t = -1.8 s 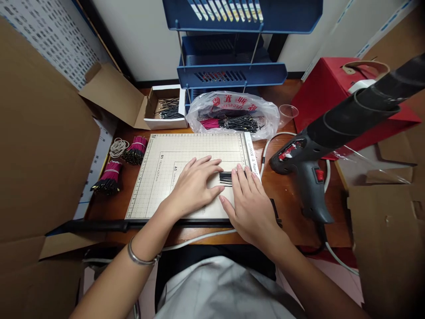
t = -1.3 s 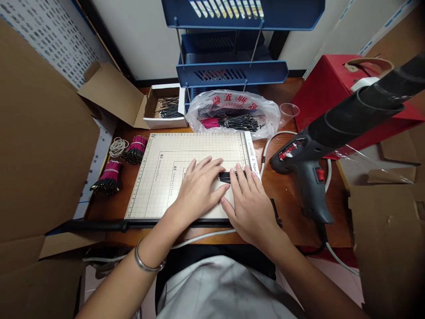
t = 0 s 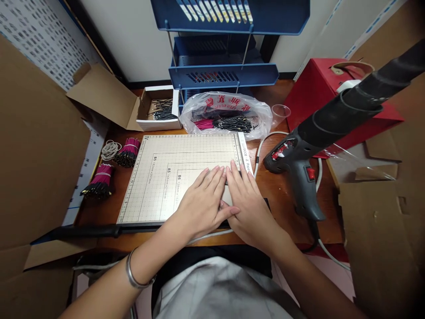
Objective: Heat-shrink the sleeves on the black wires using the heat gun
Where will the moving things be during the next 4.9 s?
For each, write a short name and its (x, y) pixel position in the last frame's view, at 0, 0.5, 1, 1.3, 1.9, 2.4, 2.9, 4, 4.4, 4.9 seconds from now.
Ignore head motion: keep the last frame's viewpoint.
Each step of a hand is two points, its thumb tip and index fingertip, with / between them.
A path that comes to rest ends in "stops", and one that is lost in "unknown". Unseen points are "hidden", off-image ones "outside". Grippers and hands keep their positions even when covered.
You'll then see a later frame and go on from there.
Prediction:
left hand: (241, 210)/(227, 175) (255, 220)/(232, 176) (258, 224)/(235, 176) stops
right hand: (224, 200)/(226, 170) (246, 183)/(250, 161) (247, 182)/(249, 162) (247, 188)/(250, 161) (247, 187)/(250, 161) (246, 180)/(249, 162) (246, 175)/(245, 164) (244, 169)/(246, 163) (243, 166)/(246, 159) (245, 167)/(245, 158)

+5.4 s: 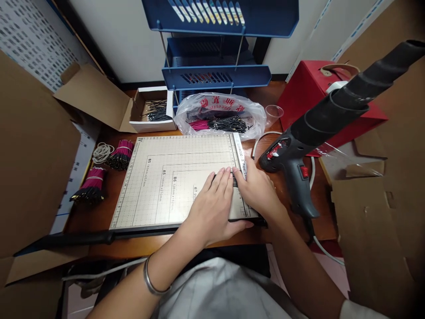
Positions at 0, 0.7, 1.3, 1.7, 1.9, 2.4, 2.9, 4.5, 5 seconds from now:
right hand: (240, 167)/(240, 158) (242, 181)/(244, 161) (242, 174)/(243, 160) (244, 164)/(243, 156) (292, 168)/(315, 149) (278, 179)/(308, 157) (365, 151)/(303, 145) unknown

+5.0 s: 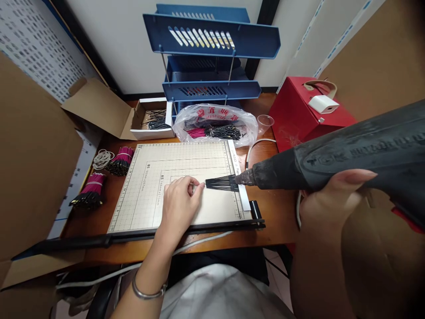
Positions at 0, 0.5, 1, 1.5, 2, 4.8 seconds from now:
black heat gun: hidden (378, 149) (373, 142) (366, 130) (366, 129) (353, 137)
left hand: (201, 185)/(198, 191) (202, 184)/(200, 190) (197, 187)/(187, 203) (193, 188)/(178, 203) (194, 188)/(178, 202) (179, 196)/(168, 218)

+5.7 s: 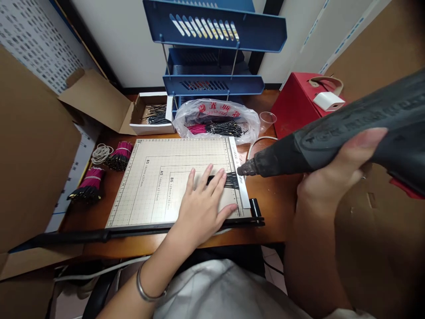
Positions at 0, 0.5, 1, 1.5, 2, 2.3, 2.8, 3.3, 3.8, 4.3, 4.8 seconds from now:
black heat gun: (382, 128) (369, 136) (360, 136) (348, 136) (356, 136) (365, 137) (356, 128) (356, 127) (359, 127) (362, 130) (358, 125)
bunch of black sleeved wires: (224, 181) (210, 182) stops
left hand: (235, 204)/(226, 176) (204, 202)/(203, 187) (178, 189)/(164, 209) (172, 194)/(160, 214) (180, 191)/(161, 215) (172, 194)/(160, 214) (176, 193)/(168, 212) (171, 194)/(155, 214) (214, 205)/(212, 184) (210, 203)/(209, 185) (209, 200)/(207, 181)
right hand: (361, 130)/(337, 112) (349, 148)/(333, 124) (335, 154)/(313, 132) (331, 150)/(308, 134) (334, 151)/(335, 119) (349, 156)/(320, 129) (331, 147)/(320, 118) (341, 153)/(320, 122) (336, 150)/(316, 122) (333, 149)/(317, 121) (320, 144)/(304, 127)

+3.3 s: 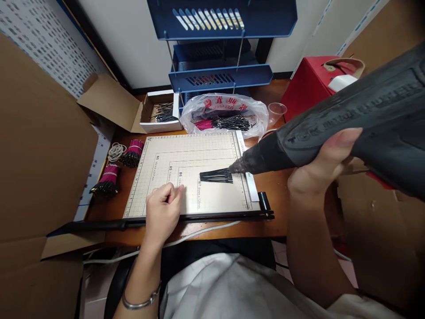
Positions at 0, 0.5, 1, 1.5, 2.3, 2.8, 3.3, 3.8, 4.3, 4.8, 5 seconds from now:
black heat gun: (375, 108) (378, 108) (381, 112) (377, 107) (370, 101) (386, 108) (375, 114) (393, 111) (278, 134) (281, 128) (294, 117)
left hand: (180, 188)/(166, 206) (222, 197)/(219, 178) (218, 196)/(216, 179) (216, 193)/(214, 175) (193, 182)/(190, 195) (194, 181)/(194, 183) (187, 182)/(183, 196) (190, 185)/(184, 196) unknown
right hand: (356, 137)/(333, 107) (351, 135)/(328, 107) (347, 134)/(330, 106) (333, 130)/(315, 114) (338, 119)/(320, 105) (363, 129)/(347, 101) (353, 129)/(329, 107) (342, 122)/(292, 106) (308, 113)/(275, 120) (316, 106)/(274, 119) (323, 108)/(283, 109)

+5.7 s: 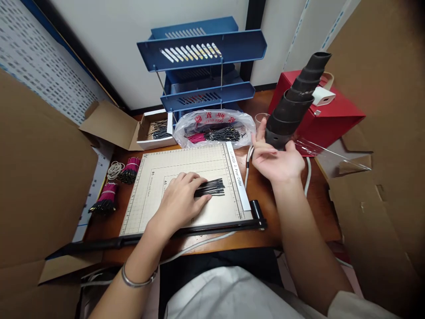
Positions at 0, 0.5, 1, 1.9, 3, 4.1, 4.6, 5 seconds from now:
left hand: (208, 196)/(207, 185) (215, 194)/(210, 201) (204, 193)/(201, 198) (202, 193)/(203, 198) (195, 193)/(197, 193) (198, 195)/(198, 197) (199, 193)/(198, 195) (218, 199)/(207, 196)
right hand: (295, 125)/(264, 125) (226, 194)/(228, 197) (211, 197)/(222, 201) (218, 194)/(222, 200) (217, 200)/(224, 200) (220, 197)/(236, 209) (216, 201)/(222, 201) (224, 198)/(226, 197)

